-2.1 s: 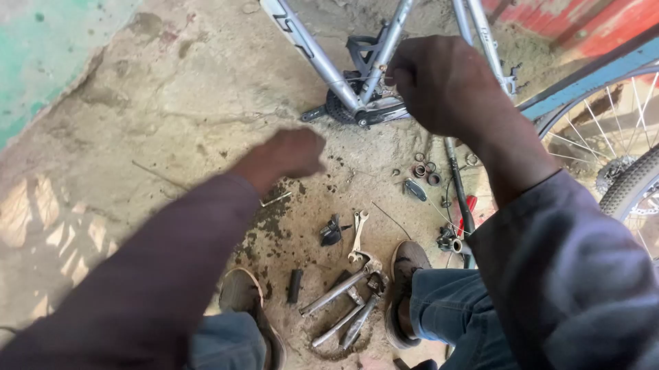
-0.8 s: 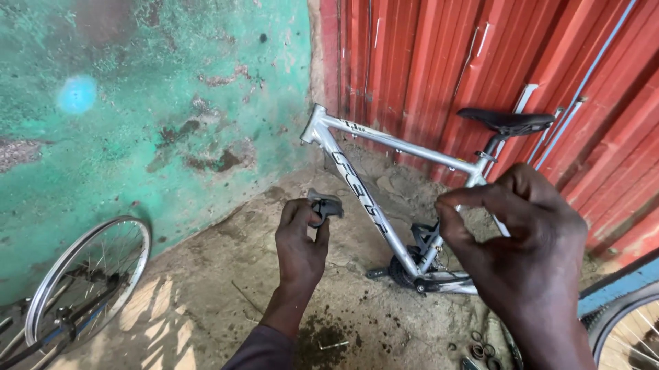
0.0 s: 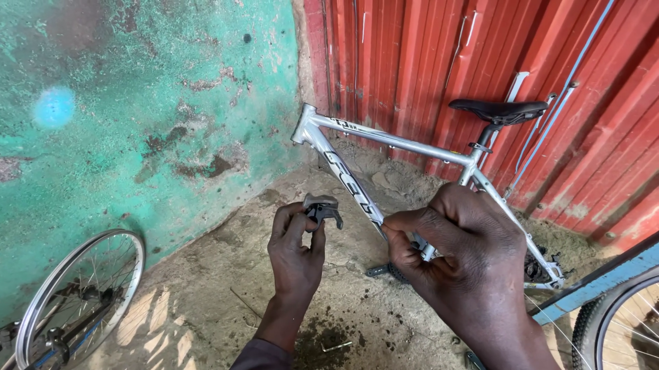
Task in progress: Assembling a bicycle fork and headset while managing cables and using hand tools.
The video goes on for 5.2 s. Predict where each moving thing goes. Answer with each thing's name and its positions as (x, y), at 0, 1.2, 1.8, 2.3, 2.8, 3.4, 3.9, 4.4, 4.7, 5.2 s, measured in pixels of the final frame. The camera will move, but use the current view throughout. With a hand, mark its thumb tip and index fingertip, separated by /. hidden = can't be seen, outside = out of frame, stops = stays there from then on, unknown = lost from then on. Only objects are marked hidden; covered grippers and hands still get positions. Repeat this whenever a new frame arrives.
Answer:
black gear shifter: (321, 211) (328, 210) (339, 214) (391, 251) (226, 229) (307, 222) (244, 227) (315, 222) (260, 217) (341, 238)
thin steel shift cable: (551, 324) (541, 262) (371, 228) (390, 293) (228, 299) (354, 230) (344, 221) (360, 227) (386, 226) (441, 291)
left hand: (322, 225)/(313, 233) (326, 229)/(321, 231) (344, 234)/(344, 239) (373, 258)/(366, 261) (225, 227)/(221, 234) (289, 222)/(296, 223) (232, 228)/(242, 225) (307, 221)/(311, 221) (256, 218)/(254, 216) (350, 232)/(332, 226)
right hand: (397, 235)/(393, 227) (378, 241)/(373, 239) (360, 252)/(370, 229) (398, 213)/(383, 220) (629, 234)/(640, 230) (407, 237)/(393, 244) (544, 236)/(561, 246) (405, 244)/(394, 252) (484, 239)/(480, 253) (449, 260)/(448, 250)

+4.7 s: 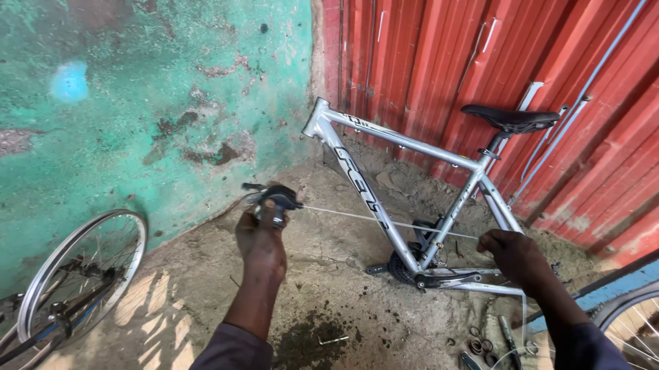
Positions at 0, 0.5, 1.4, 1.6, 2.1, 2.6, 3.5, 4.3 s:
black gear shifter: (275, 201) (350, 223) (419, 293) (415, 303) (421, 282) (458, 291) (492, 361) (380, 270)
thin steel shift cable: (391, 222) (439, 289) outside outside (619, 364) (582, 360) outside outside
left hand: (268, 203)/(265, 201) (359, 223)/(341, 216) (419, 303)/(430, 287) (412, 312)/(423, 296) (434, 302)/(436, 281) (479, 310)/(471, 302) outside/(501, 369) (401, 282)/(396, 254)
right hand: (487, 240)/(482, 253) (452, 257)/(452, 247) outside outside outside outside outside (440, 244)/(435, 236)

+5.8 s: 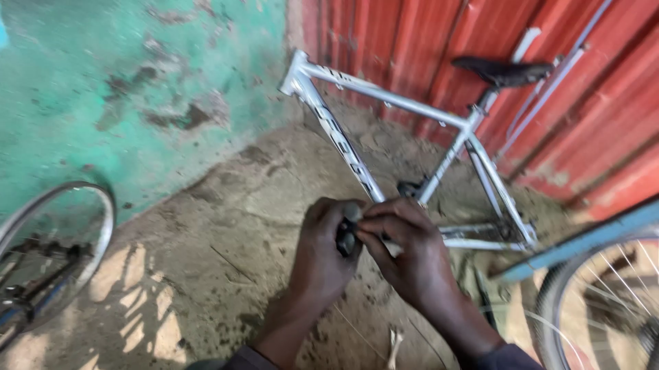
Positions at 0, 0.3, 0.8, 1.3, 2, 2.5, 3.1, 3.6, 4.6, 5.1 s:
black gear shifter: (348, 231) (367, 237) (437, 237) (439, 234) (430, 236) (419, 226) (407, 225) (413, 218) (493, 295) (452, 277)
thin steel shift cable: (355, 331) (384, 343) (496, 291) (506, 288) (462, 320) (451, 322) (444, 322) (487, 306) (543, 286) (539, 285)
red-handled screwdriver: outside outside outside outside outside outside hidden hidden (496, 369) outside
left hand: (359, 240)/(363, 207) (383, 242)/(380, 229) (451, 244)/(452, 240) (455, 242)/(447, 250) (416, 224)/(439, 231) (406, 215)/(426, 220) (392, 214)/(416, 218) (407, 221)/(418, 230) (499, 296)/(504, 306) (455, 276)/(459, 289)
right hand: (360, 234)/(361, 228) (399, 220)/(394, 244) (512, 215)/(498, 211) (527, 258)/(518, 253) (456, 241)/(451, 232) (431, 233)/(429, 227) (422, 227)/(416, 225) (422, 228)/(431, 225) (527, 360)/(524, 359) outside

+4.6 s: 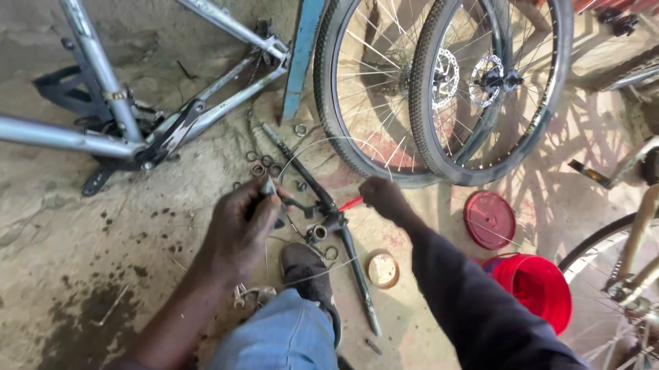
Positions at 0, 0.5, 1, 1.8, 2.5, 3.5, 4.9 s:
black gear shifter: (268, 200) (197, 227) outside hidden hidden hidden hidden
thin steel shift cable: (314, 145) (310, 147) outside outside outside outside outside
red-handled screwdriver: (351, 203) (368, 195) (318, 124) hidden hidden hidden hidden
left hand: (274, 199)/(289, 201) (197, 225)/(223, 229) outside unknown
right hand: (363, 189)/(361, 189) (380, 198)/(379, 192) (349, 147)/(340, 138) unknown

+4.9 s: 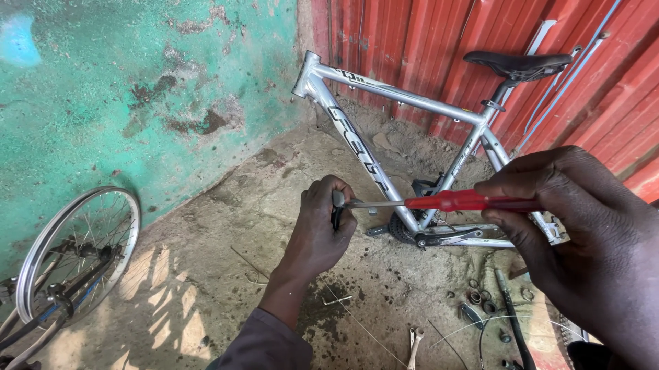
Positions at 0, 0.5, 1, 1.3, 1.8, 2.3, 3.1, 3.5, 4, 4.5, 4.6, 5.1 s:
black gear shifter: (339, 207) (341, 208) (343, 213) (343, 215) (340, 215) (345, 217) (349, 218) (348, 216) (343, 216) (340, 213) (333, 209) (346, 218)
red-handled screwdriver: (448, 201) (444, 204) (447, 212) (447, 210) (448, 212) (458, 211) (450, 206) (449, 210) (452, 207) (449, 205) (449, 209) (479, 214)
left hand: (345, 218)/(349, 202) (345, 217)/(350, 204) (346, 219)/(353, 207) (345, 222)/(353, 208) (345, 226)/(351, 211) (350, 226)/(357, 212) (354, 227)/(359, 215) (353, 226)/(358, 212) (348, 226)/(352, 215) (346, 221)/(349, 210) (347, 219)/(345, 207) (356, 225)/(358, 208)
right hand: (494, 220)/(490, 197) (485, 220)/(480, 196) (493, 230)/(486, 210) (492, 228)/(491, 207) (492, 234)/(491, 215) (497, 228)/(504, 192) (492, 217)/(501, 206) (487, 216)/(503, 209) (487, 225)/(502, 196) (487, 210)/(494, 200) (494, 212)/(501, 204) (522, 226)/(523, 190)

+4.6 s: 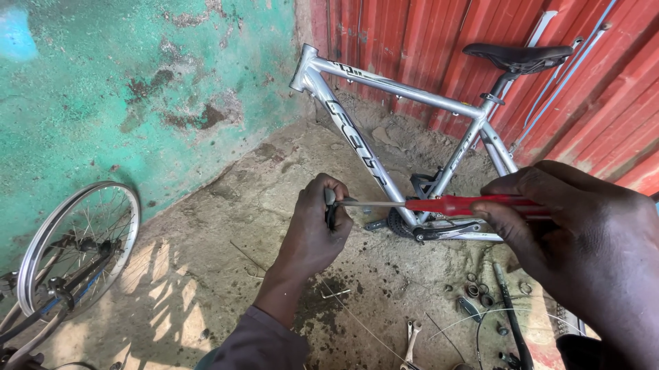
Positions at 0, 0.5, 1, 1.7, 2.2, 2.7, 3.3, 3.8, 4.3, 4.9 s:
black gear shifter: (331, 206) (343, 215) (353, 219) (352, 220) (352, 221) (344, 200) (353, 228) (373, 218) (391, 214) (321, 188)
thin steel shift cable: (484, 312) (481, 314) (476, 310) (471, 316) (477, 318) (374, 325) (386, 360) (386, 346) (382, 275) (379, 204)
red-handled screwdriver: (449, 206) (478, 211) (496, 216) (497, 219) (495, 214) (552, 166) (421, 242) (336, 307) stops
left hand: (345, 215)/(343, 203) (354, 222)/(356, 204) (360, 226)/(365, 205) (358, 228)/(368, 216) (361, 227)/(366, 217) (347, 207)/(350, 196) (335, 193)/(345, 209) (344, 180)/(380, 185) (388, 227)/(389, 202) (296, 184)/(313, 186)
right hand: (494, 209)/(501, 201) (522, 223)/(524, 186) (558, 234)/(599, 151) (586, 255)/(576, 207) (546, 241)/(538, 229) (594, 140)/(643, 126) (436, 238)/(434, 224) (385, 229)/(375, 229) (392, 243)/(396, 221) (422, 228)/(417, 232)

